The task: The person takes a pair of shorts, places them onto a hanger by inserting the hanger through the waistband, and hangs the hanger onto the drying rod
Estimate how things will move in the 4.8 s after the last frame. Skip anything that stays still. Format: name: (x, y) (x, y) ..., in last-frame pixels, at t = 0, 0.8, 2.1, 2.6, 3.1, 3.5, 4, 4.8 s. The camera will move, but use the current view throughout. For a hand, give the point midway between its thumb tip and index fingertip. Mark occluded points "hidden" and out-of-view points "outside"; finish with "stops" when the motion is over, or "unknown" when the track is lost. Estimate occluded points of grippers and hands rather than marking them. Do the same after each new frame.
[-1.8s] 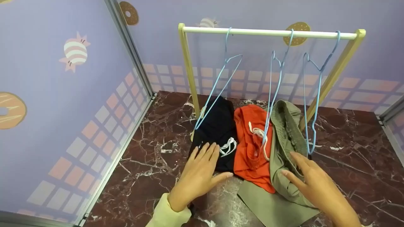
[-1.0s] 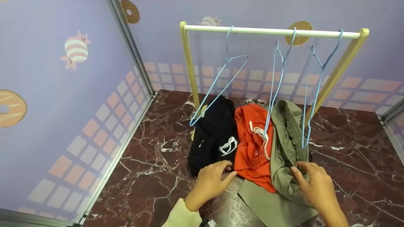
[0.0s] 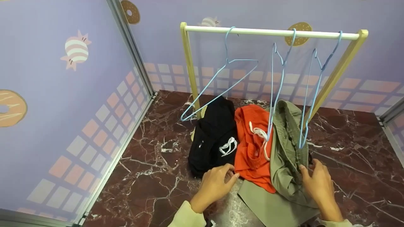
left hand: (235, 170) (240, 171) (245, 172) (250, 172) (257, 172) (262, 171) (266, 169) (261, 170)
right hand: (305, 159) (300, 162) (296, 159) (294, 159) (290, 161) (288, 164) (283, 169) (276, 175)

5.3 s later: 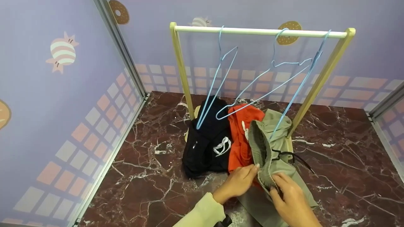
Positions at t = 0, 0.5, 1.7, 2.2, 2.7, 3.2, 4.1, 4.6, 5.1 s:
olive green shorts: (271, 165) (271, 166) (269, 169) (268, 172) (265, 174) (262, 175) stops
left hand: (254, 169) (252, 167) (252, 160) (250, 159) (242, 161) (235, 154) (218, 147) (217, 143) (213, 143)
right hand: (268, 178) (267, 183) (275, 195) (284, 198) (285, 197) (294, 191) (293, 185) (294, 183) (301, 178)

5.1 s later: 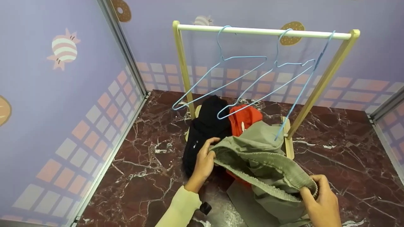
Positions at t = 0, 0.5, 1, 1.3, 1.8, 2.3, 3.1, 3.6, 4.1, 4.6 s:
left hand: (214, 143) (221, 152) (218, 158) (217, 154) (223, 150) (224, 157) (228, 157) stops
right hand: (302, 180) (312, 179) (320, 178) (322, 178) (320, 177) (305, 177) (295, 177) (297, 172) (294, 161) (294, 143)

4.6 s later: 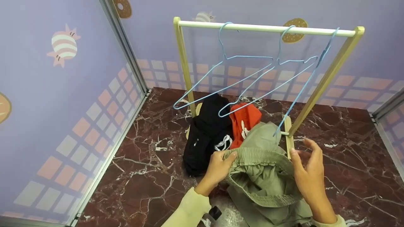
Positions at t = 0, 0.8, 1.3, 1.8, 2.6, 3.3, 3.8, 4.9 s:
right hand: (296, 142) (292, 126) (289, 120) (284, 114) (275, 104) (277, 106) (283, 108) (288, 114)

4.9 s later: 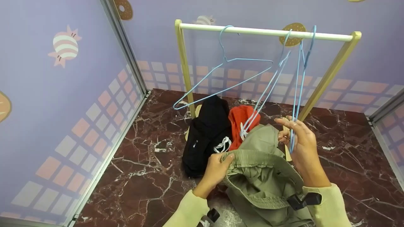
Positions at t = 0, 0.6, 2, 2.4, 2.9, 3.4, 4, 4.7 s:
light blue wire hanger: (300, 87) (304, 93) (302, 104) (296, 110) (302, 118) (304, 128) (303, 137) (304, 143)
right hand: (286, 116) (285, 126) (279, 139) (280, 144) (286, 152) (288, 161) (289, 170) (297, 174)

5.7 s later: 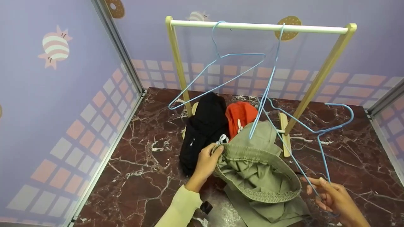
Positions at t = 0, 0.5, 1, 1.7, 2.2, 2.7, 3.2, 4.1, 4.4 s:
light blue wire hanger: (302, 144) (292, 148) (288, 150) (282, 155) (277, 163) (271, 172) (268, 173) (263, 171) (261, 170)
left hand: (220, 146) (218, 141) (215, 140) (212, 139) (211, 138) (212, 139) (217, 142) (220, 145) (223, 146)
right hand: (310, 176) (310, 178) (310, 180) (309, 181) (310, 186) (320, 197) (306, 192) (301, 190) (302, 190)

